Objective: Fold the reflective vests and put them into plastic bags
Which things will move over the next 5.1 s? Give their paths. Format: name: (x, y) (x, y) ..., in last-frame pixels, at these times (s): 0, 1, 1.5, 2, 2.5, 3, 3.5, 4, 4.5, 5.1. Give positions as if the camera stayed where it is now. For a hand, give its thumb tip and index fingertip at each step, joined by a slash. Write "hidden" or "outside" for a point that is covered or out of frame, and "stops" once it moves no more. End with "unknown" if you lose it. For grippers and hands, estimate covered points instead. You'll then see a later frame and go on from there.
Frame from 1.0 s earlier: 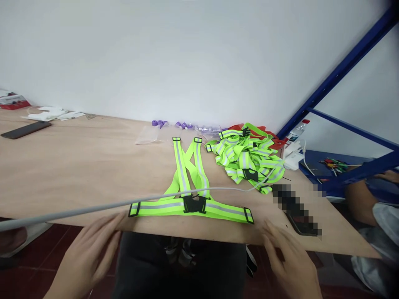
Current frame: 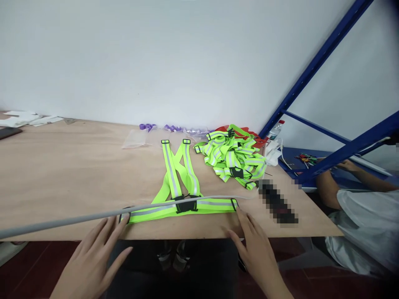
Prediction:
neon green reflective strap vest: (181, 188) (187, 182) (186, 181) (184, 180) (184, 181) (184, 184) (185, 184) (184, 187) (185, 188) (190, 186)
left hand: (129, 249)/(128, 216) (171, 221)/(165, 194) (181, 217)/(175, 192) (168, 212)/(163, 193) (146, 206)/(143, 186) (144, 202)/(149, 193) (140, 202)/(145, 190) (147, 202)/(147, 192) (170, 215)/(164, 191) (205, 221)/(205, 212)
right hand: (231, 228)/(235, 206) (205, 210)/(210, 189) (203, 211)/(205, 189) (213, 208)/(219, 193) (221, 210)/(227, 193) (228, 206)/(228, 195) (232, 207)/(231, 196) (227, 211)/(227, 199) (219, 215)/(224, 197) (213, 220)/(215, 200)

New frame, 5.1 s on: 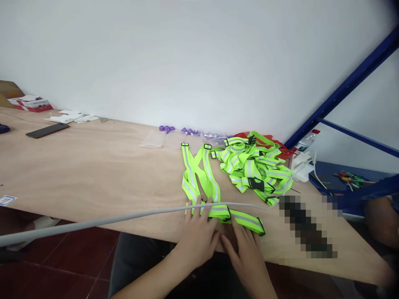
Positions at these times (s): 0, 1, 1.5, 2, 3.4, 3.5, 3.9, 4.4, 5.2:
neon green reflective strap vest: (204, 193) (204, 193) (203, 193) (200, 188) (197, 183) stops
left hand: (217, 233)/(218, 222) (221, 240)/(227, 215) (219, 240)/(224, 216) unknown
right hand: (226, 233)/(229, 212) (224, 236)/(220, 218) (229, 227)/(240, 207) (199, 225)/(186, 214) (191, 214)/(189, 215) (192, 212)/(189, 214) (196, 217)/(187, 209) (203, 207)/(199, 205) (207, 216)/(201, 212)

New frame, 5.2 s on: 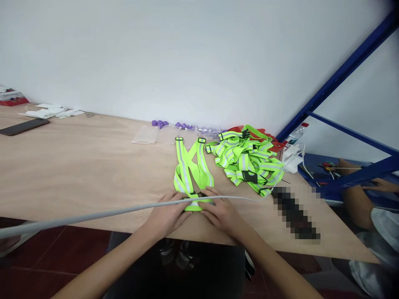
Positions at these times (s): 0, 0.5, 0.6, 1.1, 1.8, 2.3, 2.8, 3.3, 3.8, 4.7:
neon green reflective strap vest: (193, 179) (194, 180) (194, 184) (195, 202) (194, 204) (193, 203) (195, 199) (194, 195) (196, 194) (200, 195)
left hand: (190, 210)/(192, 203) (186, 214)/(191, 209) (185, 220)/(192, 213) (180, 241)/(188, 237) (183, 242)/(186, 233) (180, 241)/(185, 235) (183, 232)/(186, 225) (187, 230)/(181, 227) (189, 215)/(193, 211) (192, 207)/(196, 192)
right hand: (203, 210)/(197, 206) (205, 219)/(195, 207) (205, 224)/(195, 212) (202, 247)/(197, 234) (208, 245)/(198, 230) (210, 241)/(199, 232) (210, 234)/(204, 222) (211, 228)/(205, 218) (209, 219)/(206, 216) (210, 212)/(205, 204)

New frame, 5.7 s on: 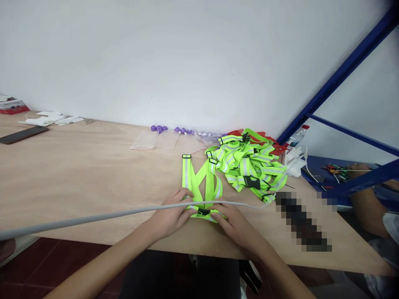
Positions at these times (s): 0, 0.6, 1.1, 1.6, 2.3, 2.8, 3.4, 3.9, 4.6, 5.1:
neon green reflective strap vest: (203, 193) (200, 191) (200, 194) (201, 204) (203, 209) (205, 202) (204, 194) (202, 193) (203, 194) (205, 191)
left hand: (195, 208)/(195, 209) (194, 191)/(195, 190) (199, 217)/(197, 200) (196, 225)/(199, 204) (197, 232)/(201, 205) (201, 219)/(202, 208) (195, 183)/(194, 183) (185, 198)/(189, 191) (195, 195)/(194, 192) (197, 196)/(195, 189)
right hand: (212, 211)/(208, 214) (211, 193)/(210, 189) (209, 193)/(208, 183) (210, 215)/(208, 190) (212, 238)/(211, 210) (216, 221)/(214, 211) (217, 194)/(218, 192) (211, 206)/(211, 195) (212, 209)/(209, 197) (218, 202)/(214, 193)

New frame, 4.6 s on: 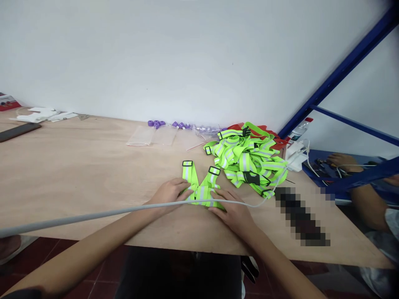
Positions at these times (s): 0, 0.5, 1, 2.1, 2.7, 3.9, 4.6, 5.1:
neon green reflective strap vest: (201, 191) (203, 188) (204, 180) (203, 179) (203, 181) (194, 182) (192, 183) (196, 184)
left hand: (193, 192)/(192, 188) (195, 192)/(193, 185) (195, 168)/(190, 176) (195, 167)/(193, 165) (196, 169)/(200, 170) (192, 167)/(193, 168) (191, 165)/(189, 165) (191, 178)/(193, 176)
right hand: (211, 205)/(208, 193) (217, 199)/(212, 190) (213, 173)/(210, 175) (213, 170)/(211, 172) (207, 171)/(208, 168) (194, 194)/(191, 172) (193, 196)/(190, 175) (193, 193)/(192, 177)

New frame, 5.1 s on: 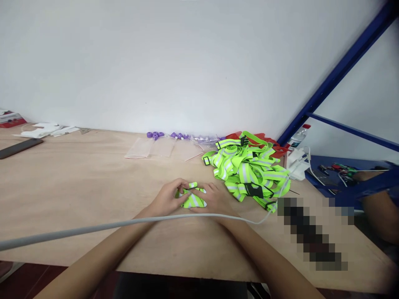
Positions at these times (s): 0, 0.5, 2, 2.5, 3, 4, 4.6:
neon green reflective strap vest: (194, 198) (196, 197) (205, 201) (205, 203) (208, 209) stops
left hand: (189, 192)/(190, 189) (197, 204)/(195, 192) (198, 210)/(205, 198) (198, 211)/(206, 199) (200, 217)/(208, 204) (201, 217)/(209, 206) (201, 214)/(210, 203)
right hand: (191, 208)/(190, 190) (193, 204)/(197, 188) (210, 189)/(209, 190) (212, 194)/(209, 195) (219, 199)/(216, 199) (219, 196)/(217, 196) (211, 200)/(211, 199)

